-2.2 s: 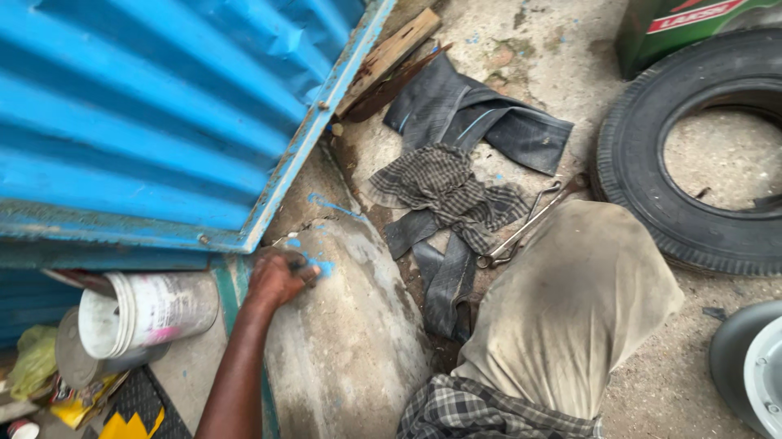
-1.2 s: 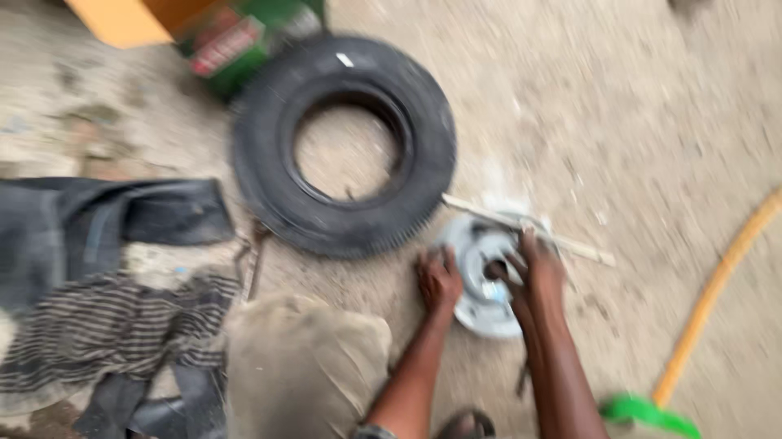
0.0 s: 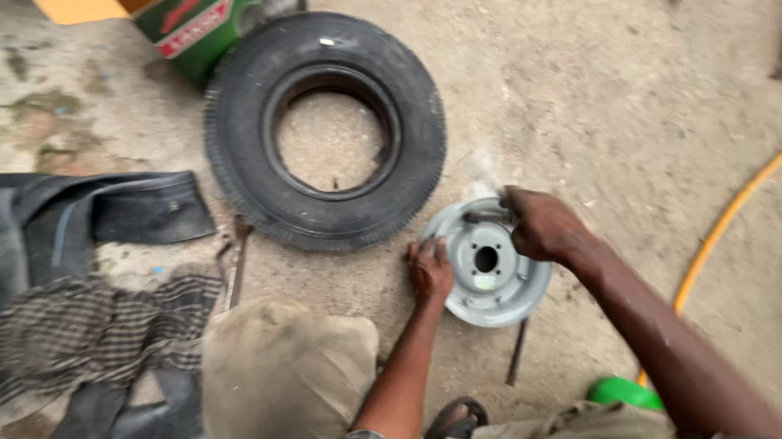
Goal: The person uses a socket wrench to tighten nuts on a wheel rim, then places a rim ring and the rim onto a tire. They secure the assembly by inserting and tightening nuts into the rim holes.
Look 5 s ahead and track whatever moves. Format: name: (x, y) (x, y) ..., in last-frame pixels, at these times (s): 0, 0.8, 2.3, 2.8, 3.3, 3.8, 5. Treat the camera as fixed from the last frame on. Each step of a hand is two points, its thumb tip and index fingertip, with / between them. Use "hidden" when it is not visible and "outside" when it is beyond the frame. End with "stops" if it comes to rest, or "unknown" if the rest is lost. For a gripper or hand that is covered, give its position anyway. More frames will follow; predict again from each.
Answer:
metal T-handle socket wrench: (503, 216) (517, 208) (513, 213) (475, 218) (491, 225) (508, 213) (489, 218)
left hand: (444, 236)/(436, 233) (439, 237)/(434, 236) (434, 231)/(421, 233) (429, 238)/(425, 237) (430, 233)/(408, 236) (430, 232)/(422, 233) (425, 230)/(427, 240)
right hand: (501, 231)/(508, 210) (498, 215)/(503, 201) (514, 240)/(526, 229) (479, 230)/(472, 209) (484, 240)/(496, 206) (517, 218)/(524, 186) (465, 224)/(474, 203)

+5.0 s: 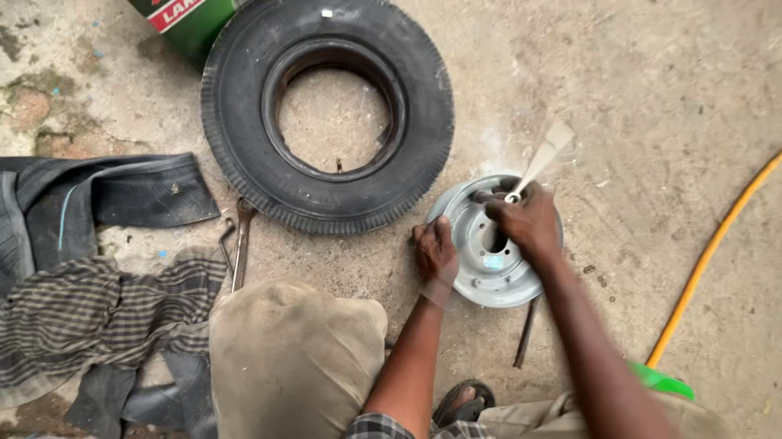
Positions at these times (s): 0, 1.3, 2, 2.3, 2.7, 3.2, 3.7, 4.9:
metal T-handle socket wrench: (511, 199) (572, 243) (577, 290) (600, 334) (587, 331) (557, 334) (560, 337) (541, 331)
grey metal wheel rim: (494, 240) (493, 240) (509, 252) (513, 253) (492, 254) (496, 259) (498, 260) (503, 260)
left hand: (443, 212)/(444, 222) (439, 212)/(443, 220) (467, 262)/(459, 270) (494, 205)/(467, 211) (439, 248)/(424, 260) (452, 237)/(432, 239) (454, 236)/(445, 240) (462, 236)/(452, 235)
right hand: (486, 204)/(495, 183) (575, 246)/(568, 242) (596, 282)/(589, 280) (616, 328)/(609, 322) (600, 321)/(594, 314) (562, 316)/(559, 318) (569, 318)/(561, 321) (552, 341)/(538, 302)

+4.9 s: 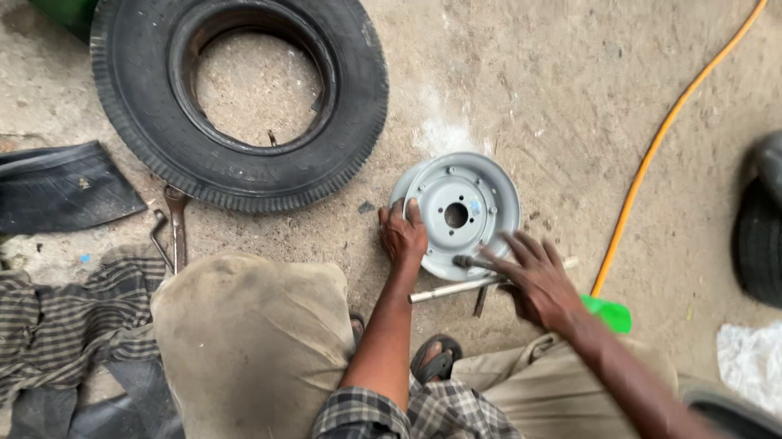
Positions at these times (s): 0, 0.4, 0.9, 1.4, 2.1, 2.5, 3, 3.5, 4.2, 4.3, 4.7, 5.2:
metal T-handle socket wrench: (495, 277) (502, 266) (508, 275) (516, 273) (504, 276) (489, 272) (492, 270) (508, 268) (469, 264) (470, 266) (477, 268) (480, 269)
left hand: (414, 198)/(405, 199) (412, 198)/(404, 201) (410, 199)/(400, 202) (409, 196)/(397, 199) (408, 199)/(398, 202) (410, 197)/(400, 200) (416, 194)/(398, 190) (491, 285)/(467, 289) (441, 257)/(434, 212) (449, 262)/(444, 208) (466, 333)/(444, 326) (470, 295)/(452, 302)
right hand: (505, 284)/(490, 250) (489, 260)/(489, 264) (511, 276)/(470, 255) (511, 268)/(510, 271) (518, 282)/(502, 254) (468, 266)/(471, 267) (502, 270)/(466, 260) (503, 277)/(538, 250) (478, 276)/(467, 239) (482, 279)/(457, 252) (468, 287)/(485, 256) (484, 270)/(500, 252)

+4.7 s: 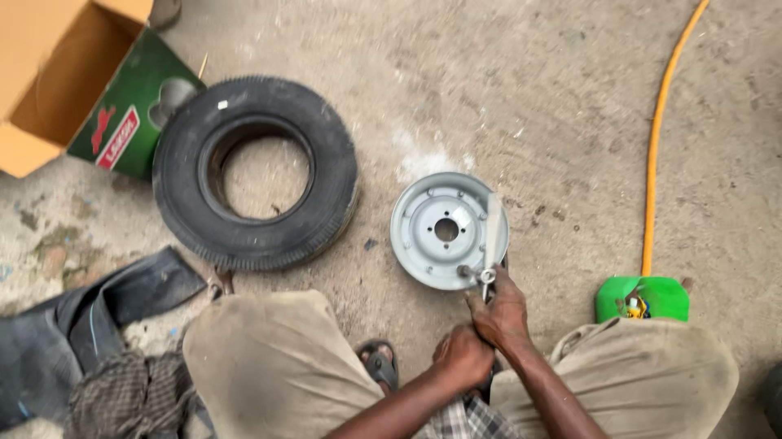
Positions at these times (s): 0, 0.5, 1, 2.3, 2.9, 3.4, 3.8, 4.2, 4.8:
metal T-handle socket wrench: (487, 276) (487, 275) (485, 273) (482, 270) (521, 244) (514, 248) (511, 247) (516, 251) (511, 256)
grey metal wheel rim: (447, 230) (447, 230) (447, 230) (447, 230) (448, 233) (447, 236) (449, 240) stops
left hand: (491, 341)/(473, 340) (485, 303)/(475, 314) (493, 328)/(477, 323) (428, 265)/(405, 279) (425, 243)/(406, 236) (426, 230)/(405, 216) (432, 226)/(399, 213) (400, 232)/(386, 233) (402, 232)/(389, 240)
right hand: (480, 295)/(490, 263) (486, 275)/(499, 254) (493, 275)/(491, 241) (485, 298)/(484, 257) (513, 247)/(521, 236) (518, 252)/(511, 244) (513, 259)/(508, 245) (500, 273)/(492, 255) (517, 264)/(489, 251)

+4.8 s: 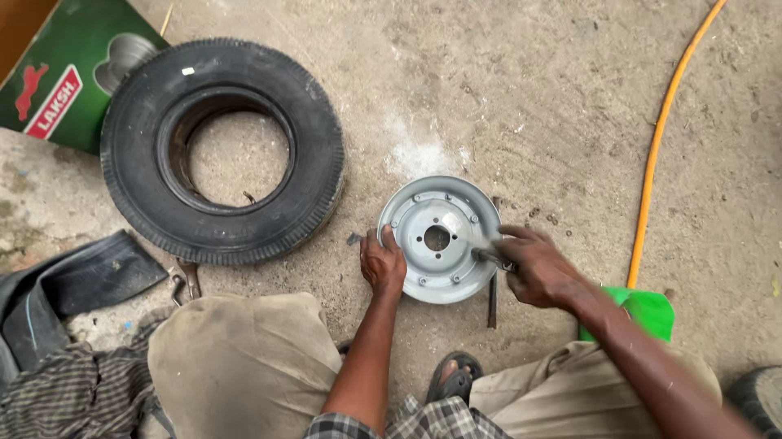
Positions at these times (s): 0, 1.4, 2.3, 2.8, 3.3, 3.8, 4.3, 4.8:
metal T-handle socket wrench: (502, 260) (504, 253) (609, 238) (561, 252) (543, 253) (540, 253) stops
left hand: (388, 225)/(373, 231) (389, 225)/(378, 231) (409, 229)/(399, 224) (457, 258)/(456, 261) (442, 264)/(450, 256) (457, 256)/(468, 246) (447, 234)/(447, 225) (459, 228)/(460, 222)
right hand: (507, 269)/(480, 252) (507, 260)/(491, 242) (584, 238)/(591, 224) (553, 249)/(557, 239) (536, 254)/(537, 248) stops

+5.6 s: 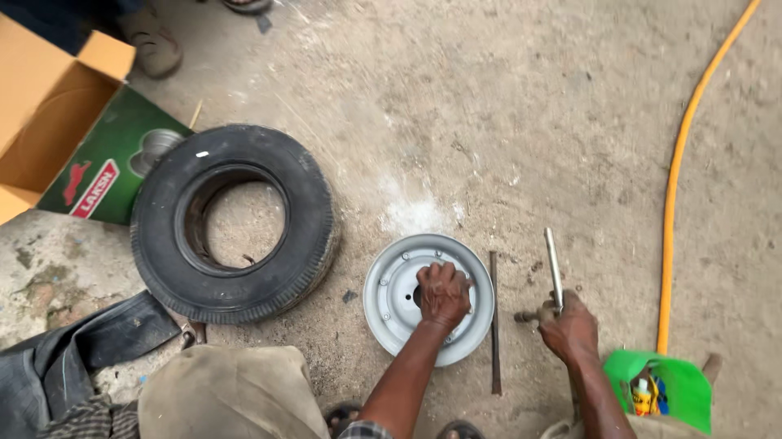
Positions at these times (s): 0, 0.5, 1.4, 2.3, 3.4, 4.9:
metal T-handle socket wrench: (557, 307) (524, 284) (512, 273) (489, 273) (504, 283) (548, 342)
left hand: (472, 279)/(466, 277) (380, 287)/(367, 293) (401, 291)/(404, 303) (397, 292)/(400, 303) (389, 285)/(387, 295) (465, 288)/(460, 280)
right hand: (536, 310)/(550, 300) (512, 287)/(520, 278) (501, 286)/(498, 272) (506, 300)/(491, 301) (488, 320)/(463, 269) (540, 333)/(547, 324)

